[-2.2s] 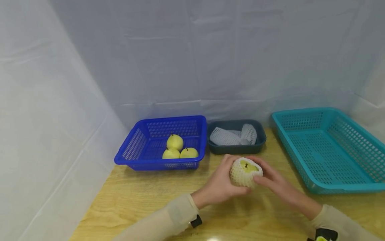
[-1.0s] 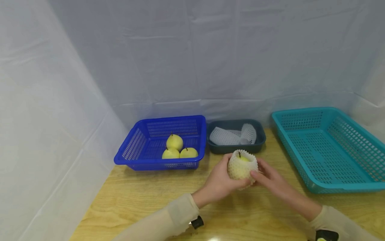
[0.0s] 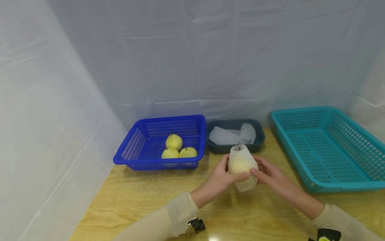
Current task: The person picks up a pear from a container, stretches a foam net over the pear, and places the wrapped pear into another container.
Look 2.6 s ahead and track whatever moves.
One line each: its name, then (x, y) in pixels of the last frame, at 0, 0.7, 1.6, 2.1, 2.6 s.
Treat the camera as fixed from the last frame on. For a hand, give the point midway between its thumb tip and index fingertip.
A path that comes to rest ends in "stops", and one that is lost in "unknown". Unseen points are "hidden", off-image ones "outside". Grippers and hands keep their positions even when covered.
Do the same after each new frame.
pear wrapped in white foam net: (243, 167) (255, 165) (306, 134) (312, 124) (312, 120)
left hand: (236, 161) (246, 162) (280, 172) (297, 171) (302, 174)
right hand: (243, 159) (251, 158) (295, 126) (299, 118) (297, 117)

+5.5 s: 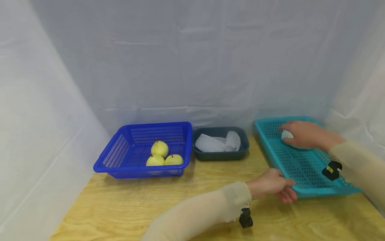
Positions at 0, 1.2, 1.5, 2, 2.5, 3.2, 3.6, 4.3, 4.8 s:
left hand: (287, 183) (265, 182) (250, 177) (228, 178) (198, 172) (157, 162) (140, 158) (114, 153) (101, 152)
right hand: (272, 135) (254, 162) (251, 165) (243, 173) (239, 176) (237, 179) (233, 181) (231, 185) (228, 186)

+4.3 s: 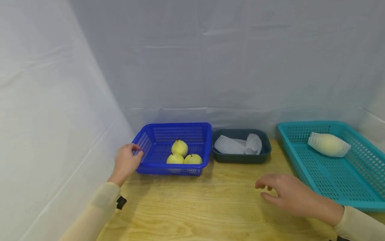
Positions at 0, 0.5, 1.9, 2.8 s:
left hand: (138, 149) (127, 148) (126, 159) unknown
right hand: (250, 188) (246, 190) (208, 163) unknown

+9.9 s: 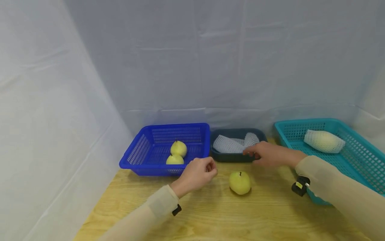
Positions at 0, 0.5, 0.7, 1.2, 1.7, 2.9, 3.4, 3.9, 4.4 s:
white foam net sleeve: (251, 140) (251, 140) (247, 142) (249, 142) (249, 137) (247, 138) (240, 144) (231, 147) (228, 151)
left hand: (211, 169) (212, 170) (211, 171) (209, 172) (209, 172) (212, 172) (218, 170) (231, 165) (227, 158)
right hand: (240, 158) (239, 144) (239, 144) (241, 142) (240, 133) (246, 133) (239, 146) (232, 154) (229, 164)

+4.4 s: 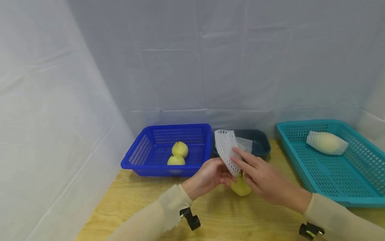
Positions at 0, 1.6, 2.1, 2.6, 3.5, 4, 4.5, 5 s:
white foam net sleeve: (229, 152) (242, 173) (250, 165) (248, 164) (245, 173) (244, 177) (242, 181) (242, 183)
left hand: (228, 159) (228, 166) (229, 166) (225, 160) (226, 173) (223, 175) (221, 176) (221, 177)
right hand: (230, 165) (236, 155) unknown

